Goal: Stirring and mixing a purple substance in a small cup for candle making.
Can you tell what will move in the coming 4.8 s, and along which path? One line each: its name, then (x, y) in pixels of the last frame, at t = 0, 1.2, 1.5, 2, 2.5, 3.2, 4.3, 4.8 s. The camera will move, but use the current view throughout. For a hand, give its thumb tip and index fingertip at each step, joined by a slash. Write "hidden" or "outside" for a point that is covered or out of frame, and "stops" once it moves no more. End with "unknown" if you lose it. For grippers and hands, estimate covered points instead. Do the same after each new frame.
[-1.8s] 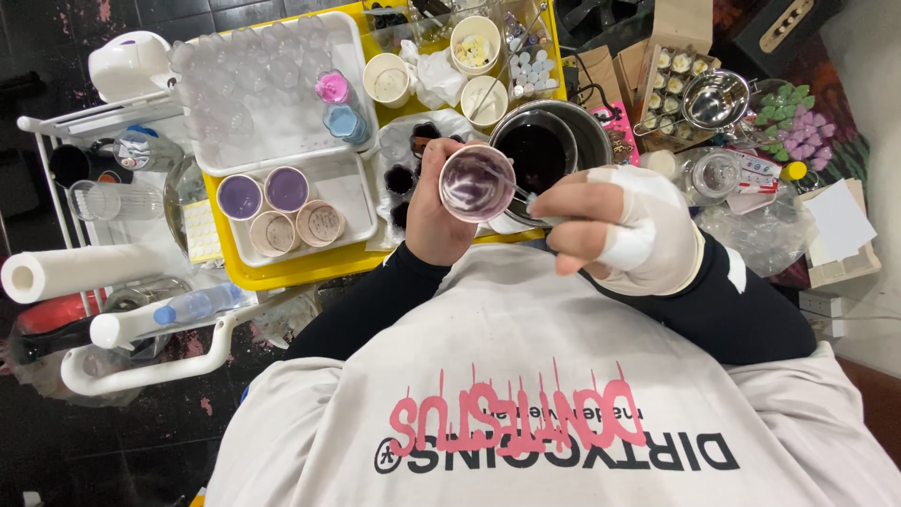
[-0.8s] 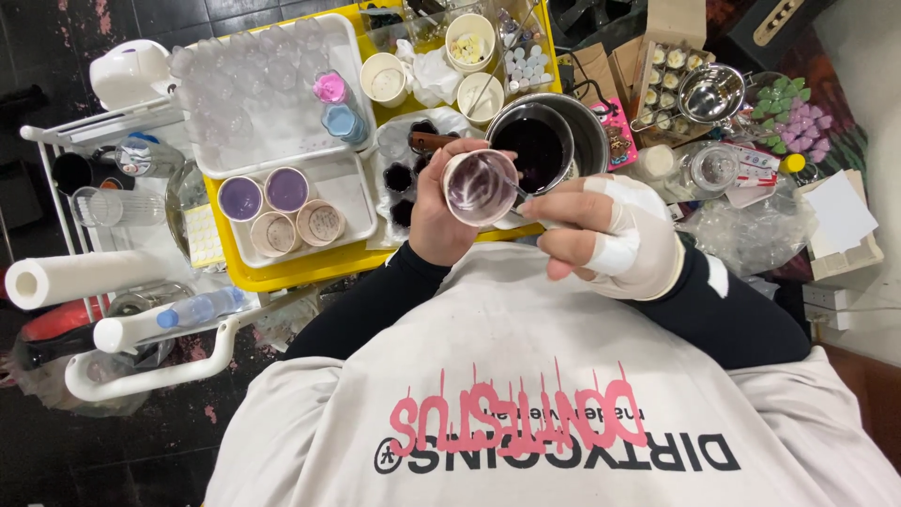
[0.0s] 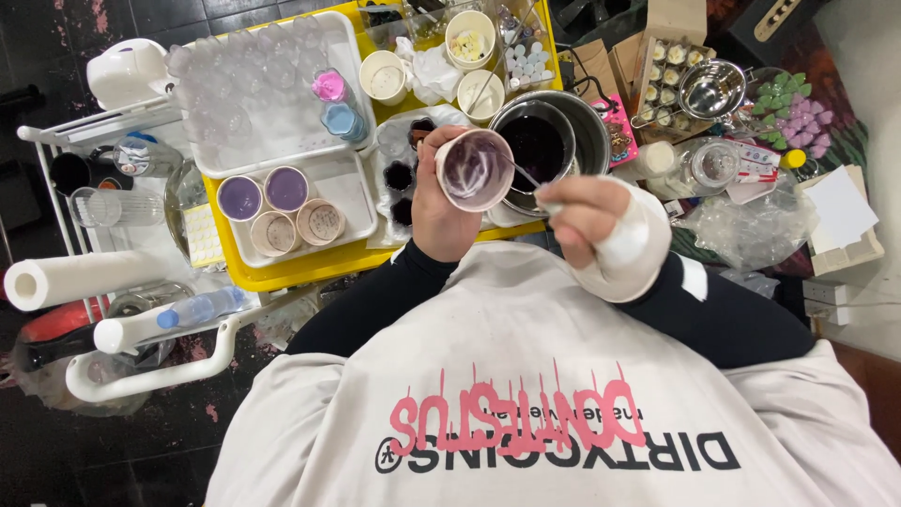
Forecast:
paper cup with purple wax residue: (474, 170) (477, 191) (479, 194) (483, 199) (480, 198) (479, 183) (449, 184) (437, 193)
long metal spoon with white handle: (539, 187) (545, 210) (532, 215) (540, 210) (537, 217) (557, 185) (571, 140) (568, 143)
left hand: (424, 148)/(459, 136) (446, 145)/(483, 156) (447, 147)/(484, 157) (453, 152)/(488, 162) (448, 154)/(483, 162) (437, 144)/(474, 147) (406, 163)/(438, 154) (389, 171)/(425, 164)
right hand: (556, 222)/(561, 219) (605, 246)/(587, 223) (570, 259)/(562, 234) (593, 249)/(581, 231) (574, 261)/(570, 240) (625, 195)/(597, 196) (592, 131)/(583, 140) (602, 107)/(591, 125)

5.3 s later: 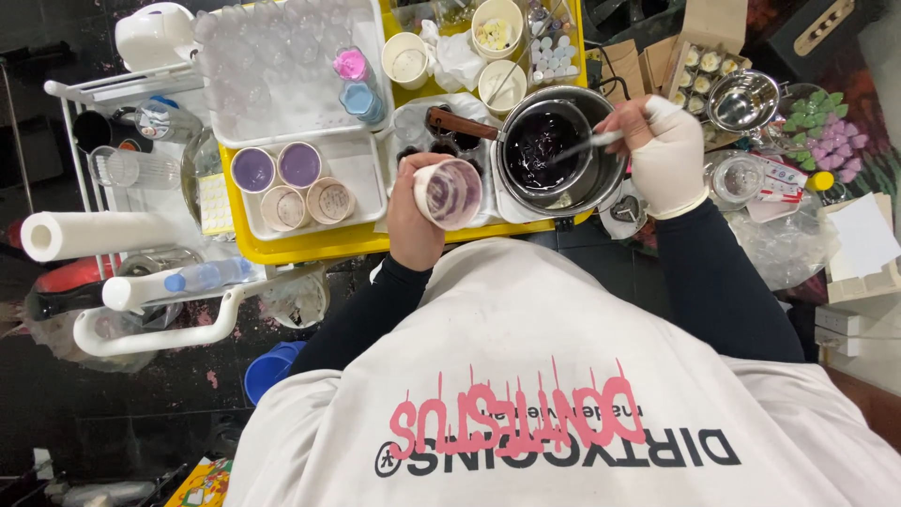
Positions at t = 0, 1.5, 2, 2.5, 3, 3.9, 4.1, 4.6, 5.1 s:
paper cup with purple wax residue: (448, 193) (463, 193) (463, 193) (464, 193) (464, 195) (466, 194) (465, 193) (465, 187) (477, 164)
long metal spoon with white handle: (591, 142) (606, 132) (605, 134) (602, 131) (607, 128) (610, 144) (613, 144) (637, 125) (633, 135)
left hand: (404, 166)/(440, 162) (422, 159)/(459, 158) (419, 155)/(461, 158) (421, 155)/(463, 159) (422, 158)/(460, 160) (424, 156)/(462, 159) (424, 156)/(463, 159) (421, 157)/(460, 155) (443, 144)/(466, 133)
right hand: (624, 108)/(613, 125) (655, 104)/(639, 128) (662, 111)/(642, 131) (648, 115)/(632, 136) (661, 107)/(643, 127) (669, 122)/(652, 144) (673, 119)/(654, 143) (710, 100)/(679, 111) (699, 100)/(673, 99)

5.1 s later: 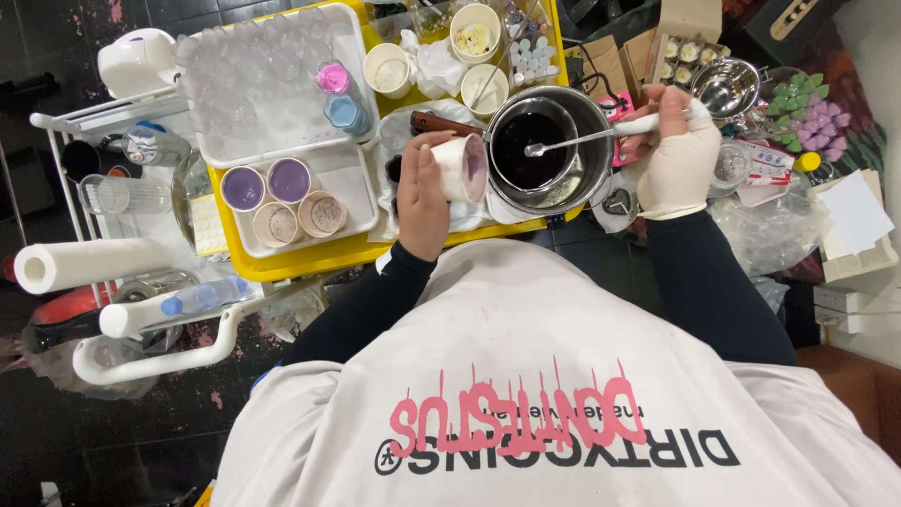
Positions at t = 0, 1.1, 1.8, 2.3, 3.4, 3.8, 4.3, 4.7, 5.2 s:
paper cup with purple wax residue: (460, 169) (499, 167) (498, 168) (504, 182) (499, 183) (498, 177) (495, 172) (496, 168) (492, 162)
long metal spoon with white handle: (614, 131) (585, 175) (595, 175) (590, 166) (583, 199) (584, 182) (600, 153) (597, 164) (596, 176)
left hand: (425, 151)/(448, 139) (444, 130)/(494, 131) (442, 130)/(492, 136) (474, 150)/(503, 160) (461, 153)/(494, 161) (458, 146)/(492, 154) (456, 142)/(491, 149) (455, 137)/(492, 143) (445, 135)/(484, 136)
right hand: (675, 92)/(650, 93) (635, 212)/(629, 205) (694, 173)/(656, 177) (645, 196)/(634, 182) (646, 218)/(625, 210) (646, 212)/(628, 202) (674, 172)/(647, 168) (668, 174)/(642, 173) (667, 194)/(640, 186)

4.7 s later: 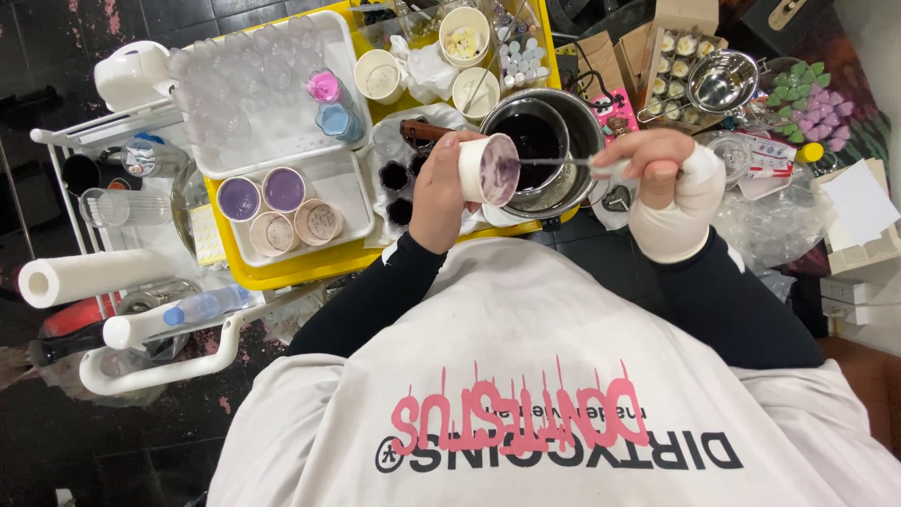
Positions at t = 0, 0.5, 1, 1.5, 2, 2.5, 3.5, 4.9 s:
paper cup with purple wax residue: (490, 169) (486, 163) (486, 159) (469, 156) (440, 176) stops
long metal spoon with white handle: (588, 163) (588, 175) (579, 202) (615, 153) (576, 142) (576, 140) (580, 136) (585, 139)
left hand: (447, 139)/(485, 144) (437, 138)/(477, 138) (440, 138)/(474, 131) (424, 145)/(452, 129) (388, 168)/(420, 149) (381, 175)/(417, 156) (386, 171)/(423, 154) (387, 170)/(424, 153)
right hand: (659, 171)/(634, 171) (660, 191)/(633, 184) (654, 200)/(620, 206) (724, 132)/(674, 149) (612, 114)/(597, 134) (607, 97)/(594, 122) (645, 114)/(618, 133) (645, 99)/(624, 120)

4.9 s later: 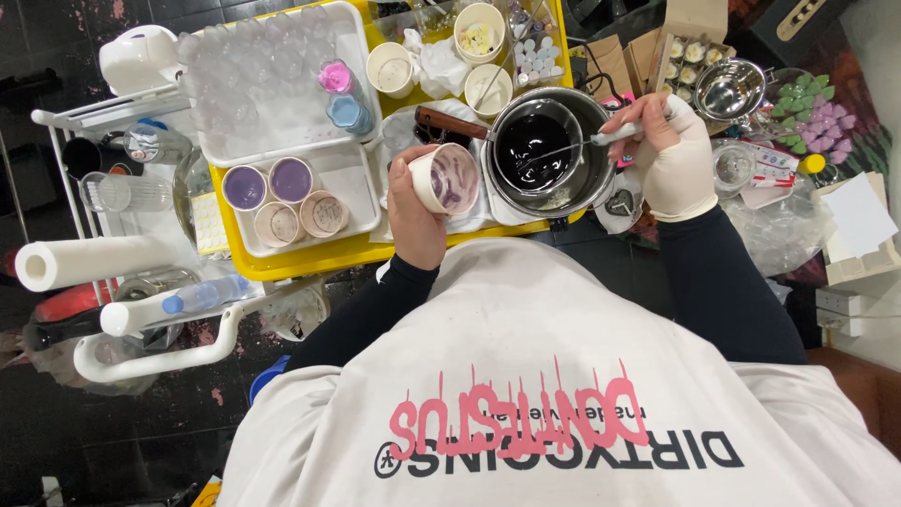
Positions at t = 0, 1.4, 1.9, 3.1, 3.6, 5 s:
paper cup with purple wax residue: (445, 179) (498, 163) (485, 175) (503, 184) (503, 177) (508, 179)
long metal spoon with white handle: (593, 139) (546, 192) (523, 233) (560, 201) (553, 223) (566, 228)
left hand: (391, 165)/(430, 149) (463, 123)/(497, 124) (452, 133)/(484, 136) (464, 138)/(505, 144) (454, 134)/(500, 138) (457, 150)/(498, 136)
right hand: (654, 101)/(632, 121) (557, 282)/(560, 236) (552, 303)/(563, 279) (596, 212)/(595, 218) (563, 311)/(580, 275) (555, 309)/(579, 275)

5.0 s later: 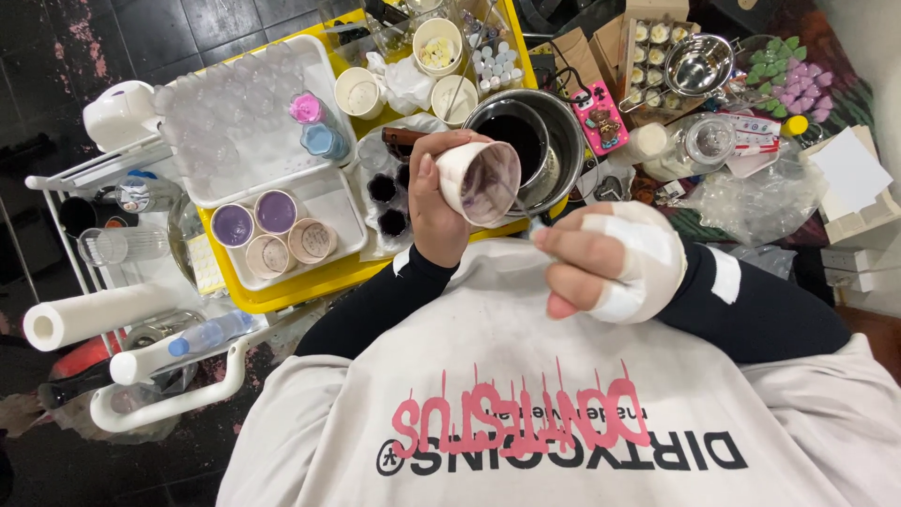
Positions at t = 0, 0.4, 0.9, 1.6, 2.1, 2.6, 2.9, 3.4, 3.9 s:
long metal spoon with white handle: (536, 224) (539, 214) (554, 220) (555, 212) (536, 227) (548, 206) (548, 204) (520, 223) (537, 219)
left hand: (426, 159)/(464, 141) (429, 170)/(459, 140) (434, 190)/(460, 156) (413, 165)/(459, 149) (403, 148)/(463, 145) (405, 150)/(467, 149) (411, 147)/(473, 152) (404, 150)/(470, 154) (413, 150)/(469, 155)
right hand: (537, 304)/(553, 269) (537, 287)/(552, 261) (582, 266)/(585, 253) (590, 287)/(589, 250) (550, 315)/(567, 269) (579, 297)/(580, 249) (581, 288)/(581, 244) (545, 300)/(563, 267) (599, 294)/(584, 252)

